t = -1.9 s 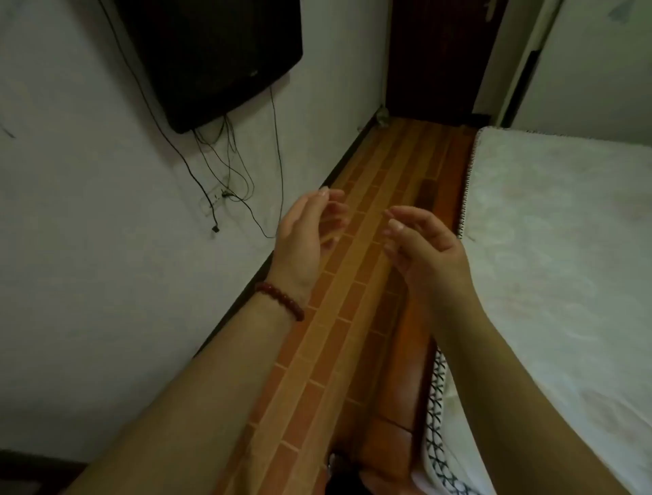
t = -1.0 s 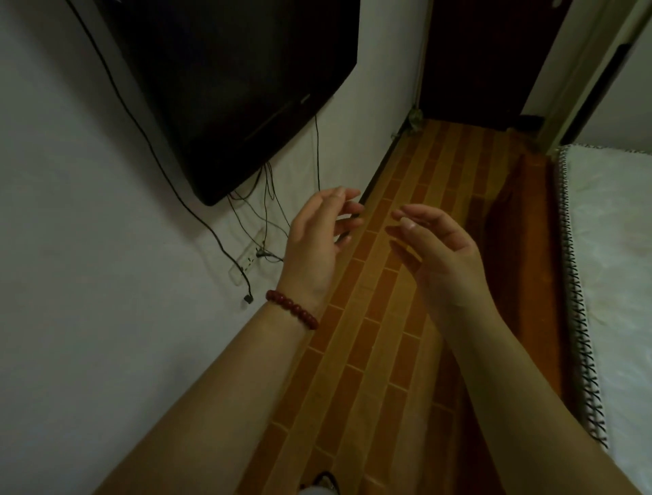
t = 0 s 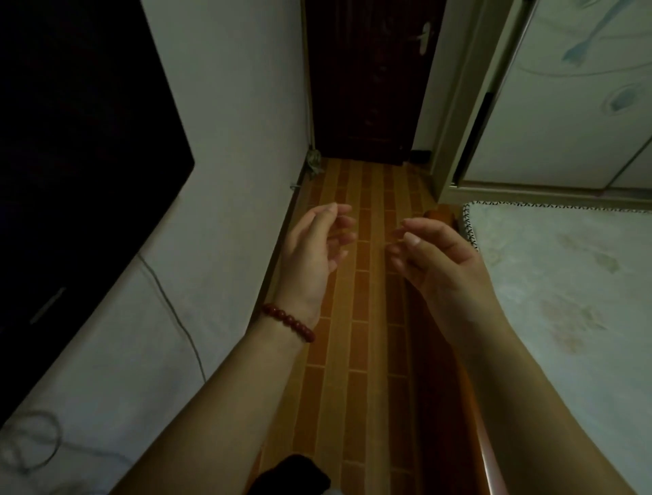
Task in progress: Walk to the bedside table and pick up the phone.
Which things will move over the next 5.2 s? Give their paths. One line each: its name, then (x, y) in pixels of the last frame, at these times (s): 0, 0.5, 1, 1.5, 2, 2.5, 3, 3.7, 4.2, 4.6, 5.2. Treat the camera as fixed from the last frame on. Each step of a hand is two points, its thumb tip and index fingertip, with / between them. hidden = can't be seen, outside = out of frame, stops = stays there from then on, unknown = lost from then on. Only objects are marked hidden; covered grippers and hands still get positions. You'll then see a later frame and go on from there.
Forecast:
left hand: (338, 207)/(360, 210) (352, 72)/(364, 77) (391, 48)/(399, 51) (426, 32)/(431, 31) (457, 20)/(460, 20) (515, 19)/(517, 21) (614, 14)/(616, 17) outside outside outside outside
right hand: (406, 240)/(401, 225) (383, 93)/(383, 82) (410, 58)/(411, 53) (443, 35)/(444, 31) (467, 21)/(468, 20) (521, 26)/(523, 23) (616, 21)/(619, 19) outside outside outside outside

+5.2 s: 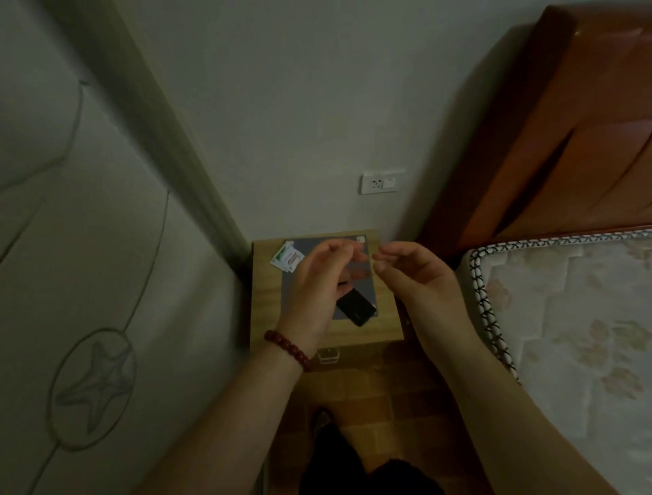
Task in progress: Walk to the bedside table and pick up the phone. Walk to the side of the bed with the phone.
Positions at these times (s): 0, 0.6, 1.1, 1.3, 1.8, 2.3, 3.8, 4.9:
black smartphone: (352, 303) (352, 303) (347, 299) (347, 301) (346, 268) (341, 185) hidden hidden
left hand: (350, 244)/(367, 249) (341, 281)/(344, 279) (343, 297)/(344, 298) (340, 298)/(342, 298) (336, 263)/(336, 259) (323, 178)/(323, 172) unknown
right hand: (375, 266)/(374, 252) (361, 274)/(360, 266) (355, 295)/(358, 290) (353, 295)/(358, 293) (354, 262)/(353, 264) (355, 170)/(347, 178) unknown

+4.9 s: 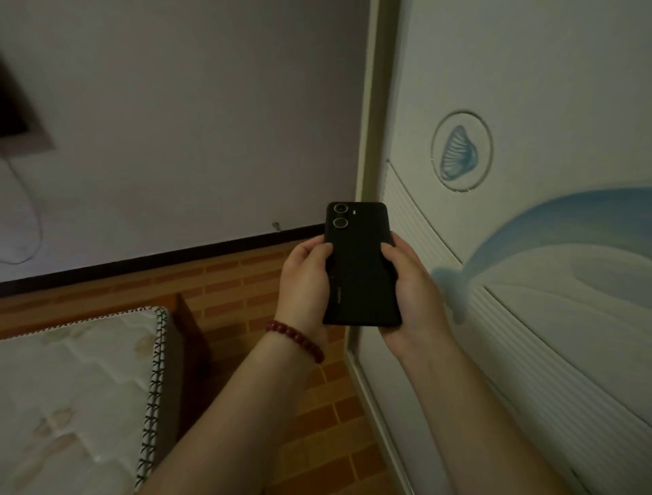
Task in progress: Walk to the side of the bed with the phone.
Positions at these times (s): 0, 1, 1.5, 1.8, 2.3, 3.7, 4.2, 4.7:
black smartphone: (361, 264) (220, 142) (204, 112) (175, 106) (78, 97) outside outside outside
left hand: (327, 240)/(333, 234) (200, 132)/(201, 126) (188, 104)/(188, 101) (161, 99)/(157, 96) (61, 89)/(56, 85) outside outside outside
right hand: (381, 241)/(373, 227) (228, 130)/(224, 126) (209, 104)/(204, 100) (178, 98)/(173, 94) (81, 91)/(74, 88) outside outside outside

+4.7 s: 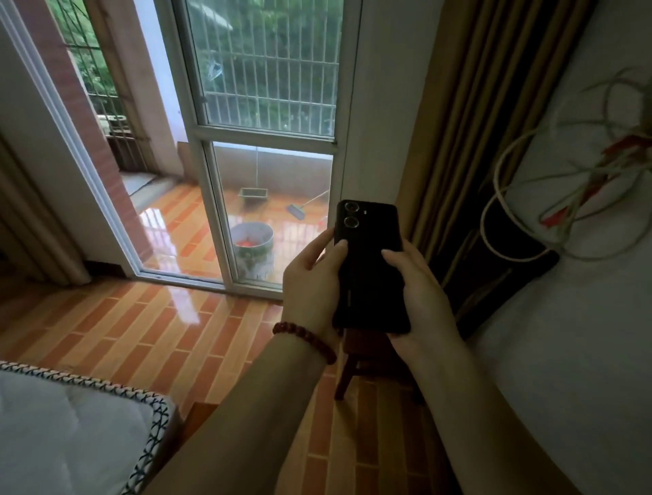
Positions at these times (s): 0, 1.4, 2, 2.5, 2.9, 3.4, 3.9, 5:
black smartphone: (369, 266) (155, 110) (6, 98) outside outside outside outside outside
left hand: (344, 245)/(346, 224) (141, 103)/(138, 100) outside outside outside outside outside outside
right hand: (380, 254)/(379, 230) (157, 106)/(149, 99) (6, 92)/outside outside outside outside outside outside

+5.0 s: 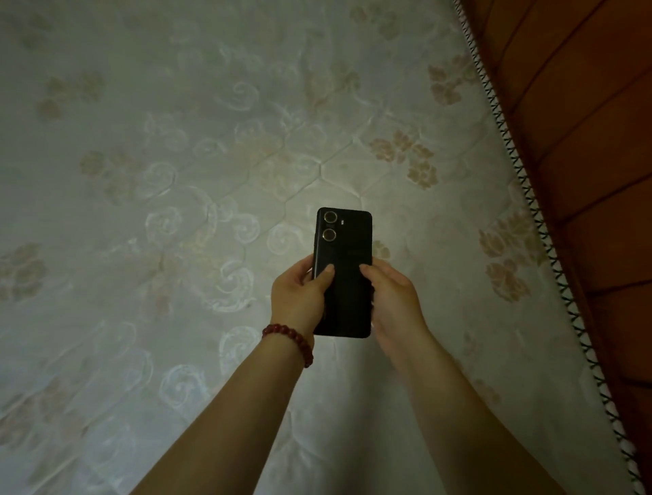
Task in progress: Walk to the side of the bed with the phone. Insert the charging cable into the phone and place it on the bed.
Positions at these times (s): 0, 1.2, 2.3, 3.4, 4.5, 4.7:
black smartphone: (343, 272) (287, 241) (241, 427) outside outside outside
white charging cable: hidden (339, 323) (352, 471) outside outside outside
left hand: (332, 267)/(330, 251) (281, 239)/(278, 232) (205, 432)/(208, 405) outside outside outside/(374, 492)
right hand: (360, 265)/(350, 256) (310, 252)/(310, 251) outside outside outside outside

